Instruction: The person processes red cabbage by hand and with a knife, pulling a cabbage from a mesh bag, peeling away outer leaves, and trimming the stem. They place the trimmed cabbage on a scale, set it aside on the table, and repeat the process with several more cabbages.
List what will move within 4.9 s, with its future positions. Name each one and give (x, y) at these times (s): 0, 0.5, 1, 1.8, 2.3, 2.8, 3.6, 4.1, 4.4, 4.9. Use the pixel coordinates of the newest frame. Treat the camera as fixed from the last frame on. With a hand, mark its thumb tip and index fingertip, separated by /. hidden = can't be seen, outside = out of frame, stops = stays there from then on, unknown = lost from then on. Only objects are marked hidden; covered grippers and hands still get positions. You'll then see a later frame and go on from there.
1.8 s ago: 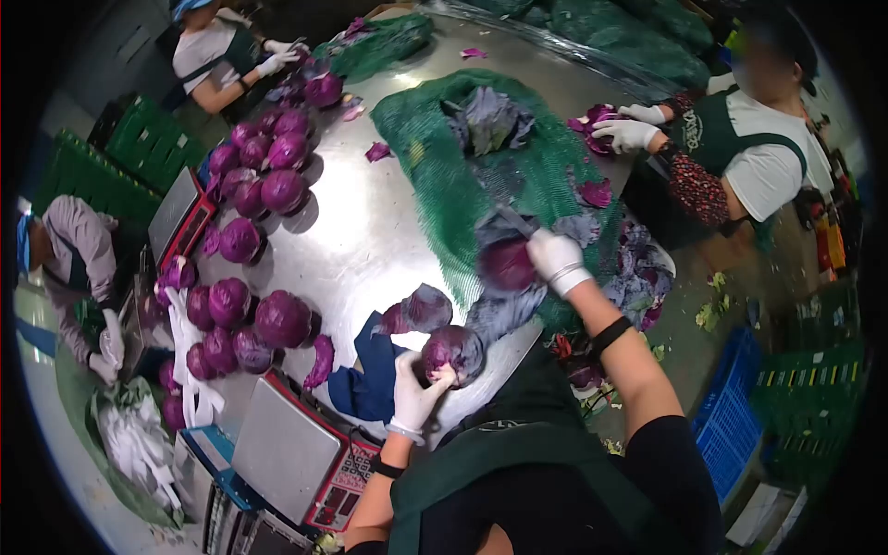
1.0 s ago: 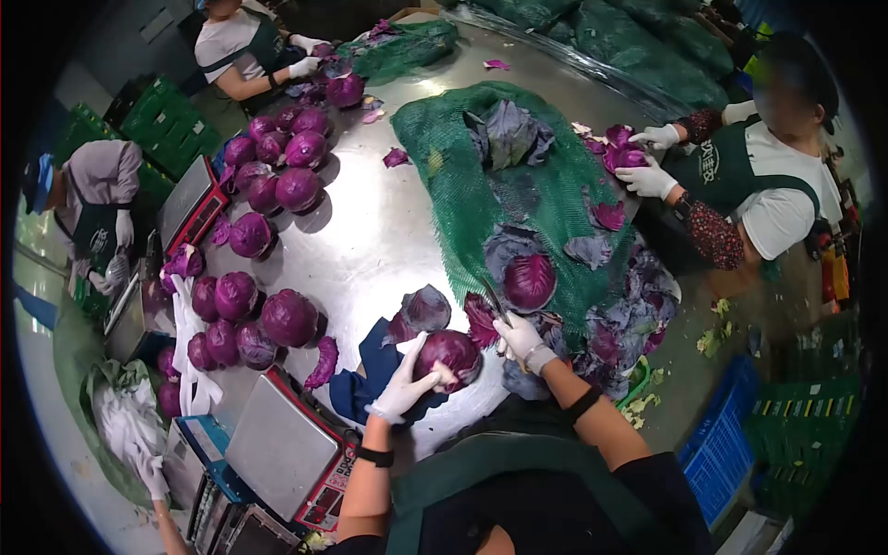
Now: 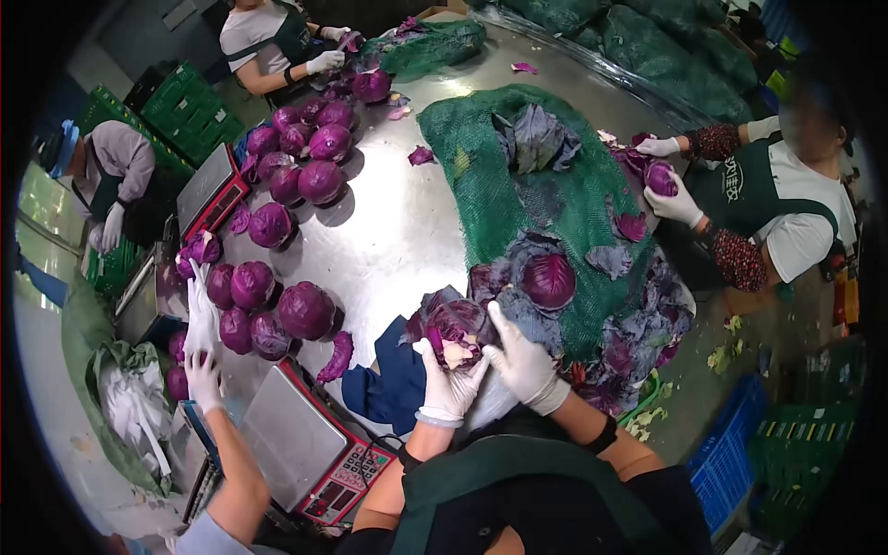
red cabbage: (457, 334) (460, 338) (467, 349) (446, 367) (386, 356) (356, 346) (214, 358) (215, 352) (216, 348) (217, 340)
curved knife: hidden hidden hidden hidden (475, 291) (423, 360) (385, 306) hidden hidden hidden
green mesh bag: (531, 201) (531, 201) (531, 201) (531, 201) (531, 201) (531, 201) (531, 201) (531, 167) (518, 164) (518, 177)
cupped purple and grey cabbage leaf: (545, 275) (545, 275) (545, 275) (545, 275) (545, 275) (545, 275) (545, 275) (626, 260) (627, 266) (628, 277)
purple cabbage leaf: hidden hidden (495, 311) (517, 322) (513, 307) (513, 307) (513, 307) hidden hidden hidden
bunch of loose cabbage leaves: (436, 307) (436, 307) (436, 307) (436, 307) (436, 307) (436, 307) (424, 320) (566, 289) (579, 297) hidden
left hand: (420, 338)/(461, 326) (421, 344)/(461, 335) (444, 355)/(437, 331) (410, 362)/(435, 338) (378, 355)/(412, 333) (399, 349)/(401, 320) (212, 368)/(229, 348) (387, 277)/(383, 265) (438, 293)/(433, 281) (430, 269)/(427, 257)
right hand: (485, 347)/(499, 301) (509, 307)/(506, 296) (515, 320)/(516, 313) (545, 298)/(550, 288) (468, 333)/(462, 334) (441, 394)/(446, 384) (412, 337)/(400, 288) (568, 295)/(574, 270) (569, 249)/(577, 208) (520, 279)/(529, 277)

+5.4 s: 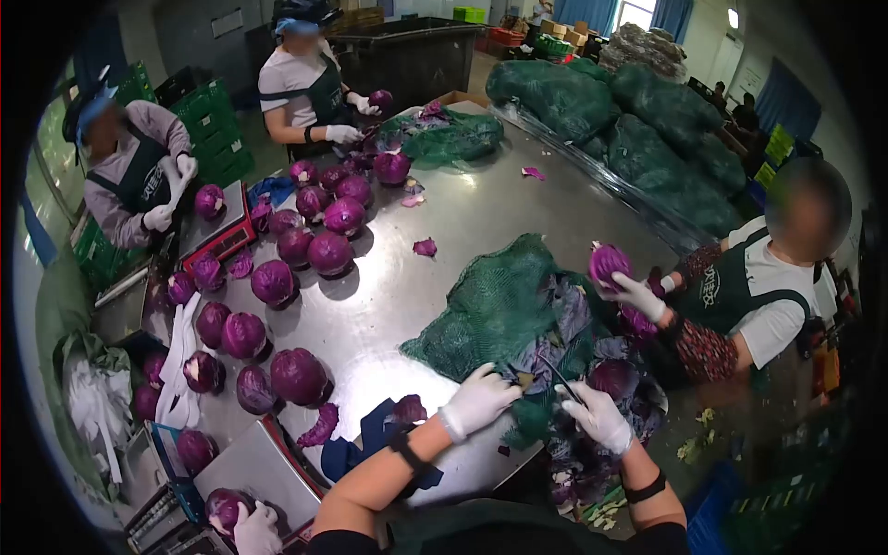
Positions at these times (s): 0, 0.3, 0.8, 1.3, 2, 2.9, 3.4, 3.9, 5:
large red cabbage: hidden hidden (510, 347) (508, 404) (494, 427) (498, 430) (529, 421) (532, 442) (517, 449)
curved knife: (559, 379) (465, 371) hidden hidden hidden hidden (534, 407) hidden hidden
left hand: (503, 403)/(509, 396) (440, 420)/(441, 416) (385, 338)/(382, 339) (497, 425)/(476, 386) (488, 452)/(467, 414) (498, 456)/(468, 412) (540, 437)/(532, 404) (532, 458)/(535, 430) (525, 465)/(515, 416)
right hand: (563, 405)/(563, 392) (484, 394)/(485, 389) (511, 359)/(537, 322) (522, 412)/(543, 389) (497, 458)/(515, 414) (509, 440)/(529, 405) (549, 421)/(555, 416) (549, 432)/(562, 424) (528, 427)/(538, 409)

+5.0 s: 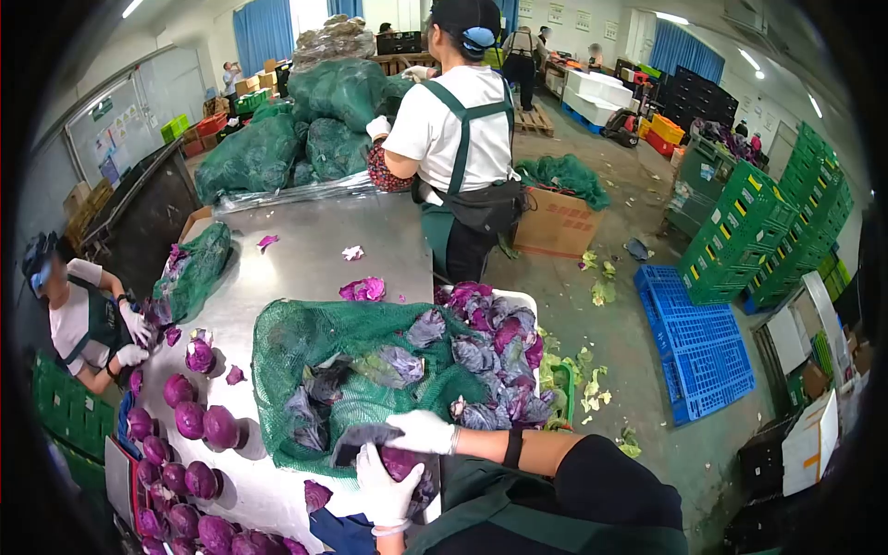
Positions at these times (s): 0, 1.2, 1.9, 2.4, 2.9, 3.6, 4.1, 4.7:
large red cabbage: (401, 463) (391, 487) (391, 479) (396, 486) (381, 508) (390, 490) (419, 498) (420, 481)
curved knife: hidden (403, 466) (417, 461) (405, 458) (414, 429) (400, 424) (389, 420) (436, 446)
large grey cabbage leaf: (358, 441) (329, 481) (343, 479) (366, 491) (363, 451) (432, 429) stops
left hand: (420, 469)/(371, 446) (421, 488)/(366, 483) (424, 481)/(385, 485) (422, 494)/(374, 485) (387, 514)/(354, 502) (399, 488)/(355, 473) (418, 518)/(386, 494) (420, 496)/(389, 481)
right hand: (390, 443)/(388, 422) (432, 477)/(429, 471) (431, 472)/(435, 466) (425, 469)/(417, 456) (424, 451)/(415, 428) (392, 466)/(381, 453) (407, 445)/(399, 415) (435, 476)/(430, 453)

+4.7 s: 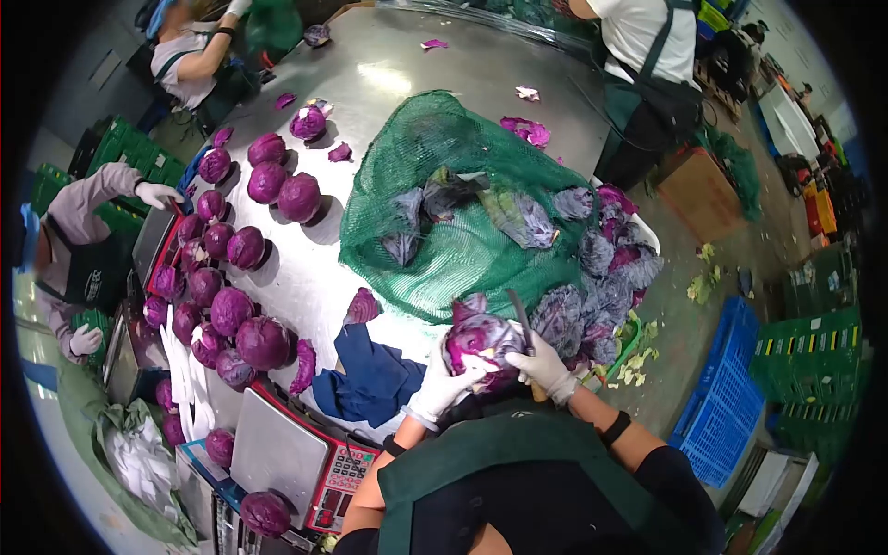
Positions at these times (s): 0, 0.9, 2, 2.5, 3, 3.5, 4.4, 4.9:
large red cabbage: (486, 352) (449, 364) (453, 362) (441, 349) (435, 365) (430, 353) (441, 391) (429, 393)
curved knife: (523, 325) (526, 297) (502, 294) (500, 298) (498, 303) (496, 308) (484, 300) (476, 296)
left hand: (479, 369)/(454, 334) (444, 390)/(415, 337) (464, 394)/(441, 328) (445, 368)/(409, 328) (447, 381)/(405, 339) (435, 352)/(398, 331) (454, 419)/(415, 365) (444, 432)/(407, 373)
right hand: (505, 356)/(510, 328) (529, 314)/(530, 311) (501, 329)/(503, 321) (467, 372)/(466, 342) (500, 342)/(498, 323) (491, 337)/(493, 333) (467, 338)/(471, 311) (482, 323)/(483, 311)

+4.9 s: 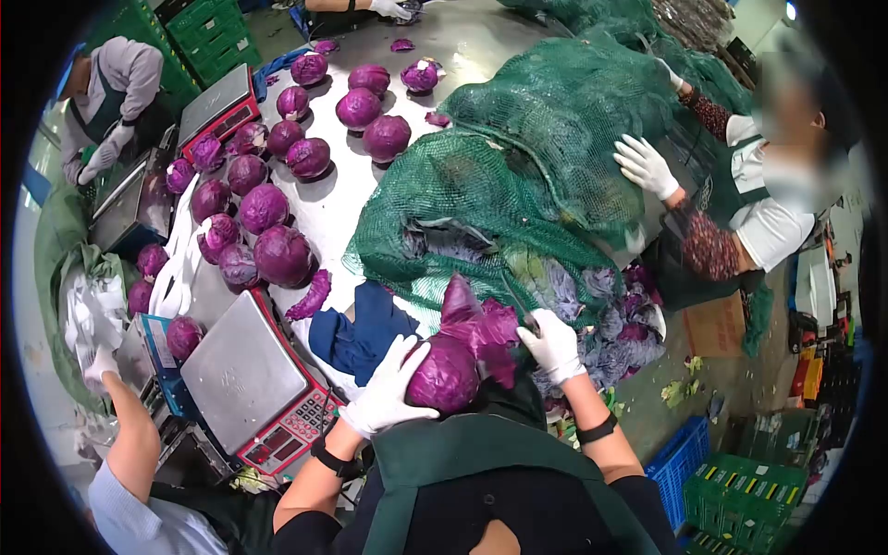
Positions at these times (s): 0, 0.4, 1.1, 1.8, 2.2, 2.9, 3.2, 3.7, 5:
large red cabbage: (443, 373) (415, 351) (462, 337) (465, 341) (470, 333) (469, 335) (453, 328) (411, 305) (347, 327)
curved knife: (520, 304) hidden hidden (522, 296) (526, 304) (533, 317) (537, 324) (484, 297) (386, 277)
left hand: (438, 416)/(430, 345) (411, 363)/(387, 324) (425, 315)/(463, 334) (465, 364)/(442, 304) (473, 362)/(447, 311) (464, 350)/(440, 309) (429, 316)/(419, 291) (382, 298)/(397, 291) (320, 347)/(315, 293)
right hand: (515, 329)/(520, 320) (494, 341)/(490, 334) (540, 317)/(552, 289) (520, 312)/(516, 308) (495, 341)/(502, 309) (495, 351)/(515, 314) (518, 354)/(522, 333) (471, 326)/(473, 303) (406, 291)/(410, 290)

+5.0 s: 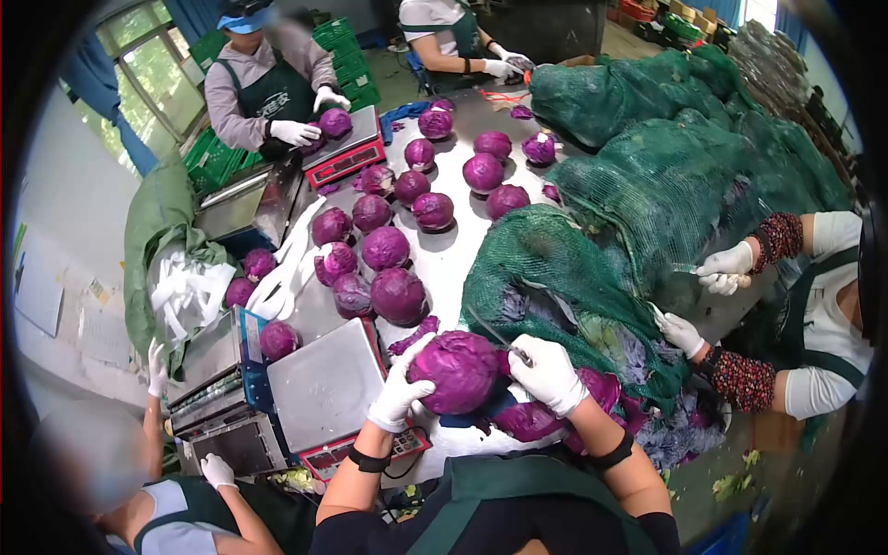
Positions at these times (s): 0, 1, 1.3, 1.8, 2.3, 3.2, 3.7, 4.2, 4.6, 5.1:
large red cabbage: (454, 372) (300, 262) stops
red cabbage with grey outer leaves: hidden hidden hidden hidden (494, 304) (480, 343) (561, 384) (544, 414) (561, 416) (557, 417)
curved knife: (499, 337) (559, 344) (575, 334) (553, 328) (584, 389) (514, 332) (558, 348) (596, 361) (623, 371) (582, 420)
green mesh bag: (558, 294) (558, 294) (558, 294) (558, 294) (558, 298) (554, 310) (561, 317) (569, 330) stops
left hand: (432, 385)/(431, 337) (501, 310)/(508, 298) (525, 220)/(522, 203) (510, 279)/(507, 270) (495, 286)/(478, 274) (452, 314)/(460, 310) (469, 324)/(465, 311) (550, 415)/(540, 374) (568, 416)/(562, 385) (570, 439)/(543, 388)
right hand: (515, 352)/(518, 351) (548, 377)/(551, 357) (586, 361)/(582, 344) (540, 353)/(540, 340) (575, 408)/(570, 396) (498, 357)/(517, 336) (565, 401)/(587, 374) (578, 411)/(577, 401) (609, 382)/(608, 381) (581, 453)/(585, 445)

